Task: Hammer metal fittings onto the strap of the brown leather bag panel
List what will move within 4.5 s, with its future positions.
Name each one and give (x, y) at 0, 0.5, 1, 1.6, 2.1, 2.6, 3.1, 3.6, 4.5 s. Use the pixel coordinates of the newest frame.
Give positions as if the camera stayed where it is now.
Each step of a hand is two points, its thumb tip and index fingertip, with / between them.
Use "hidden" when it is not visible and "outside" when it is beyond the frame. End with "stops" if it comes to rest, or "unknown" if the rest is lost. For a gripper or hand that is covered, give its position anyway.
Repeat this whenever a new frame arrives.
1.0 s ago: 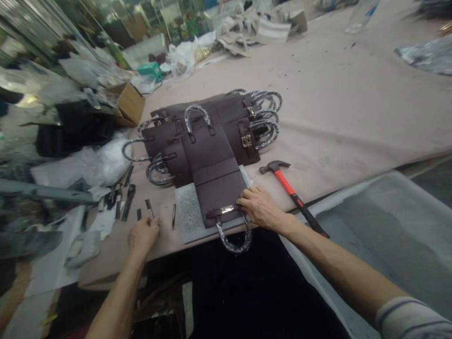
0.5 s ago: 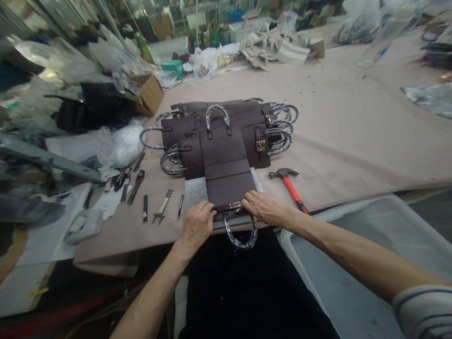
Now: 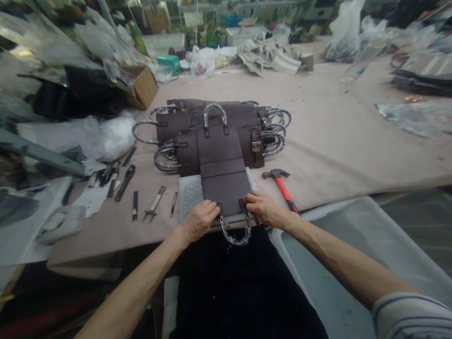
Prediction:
flat black metal punch: (135, 205) (135, 205) (135, 205) (135, 205) (135, 205) (171, 199) (209, 193) (216, 202) (221, 202)
left hand: (214, 213)/(217, 216) (207, 216)/(217, 209) (172, 201)/(171, 201) (157, 198)/(150, 199) (142, 207)/(137, 209) unknown
right hand: (251, 209)/(250, 214) (243, 207)/(245, 208) (242, 206)/(245, 206) (243, 209)/(245, 208) (240, 206)/(244, 205) (242, 207)/(244, 207) (241, 208)/(239, 205) (239, 210)/(233, 208) (239, 211)/(234, 208)

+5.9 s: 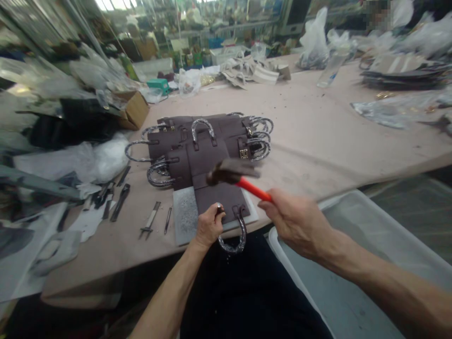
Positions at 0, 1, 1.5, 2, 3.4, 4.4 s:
claw hammer with red and black handle: (260, 193) (278, 196) (283, 203) (283, 203) (283, 203) (260, 208)
right hand: (263, 207)/(267, 214) (274, 196)/(275, 198) (233, 219)/(228, 216) (234, 216)/(229, 215) (252, 206)/(248, 203) (267, 209)/(273, 217)

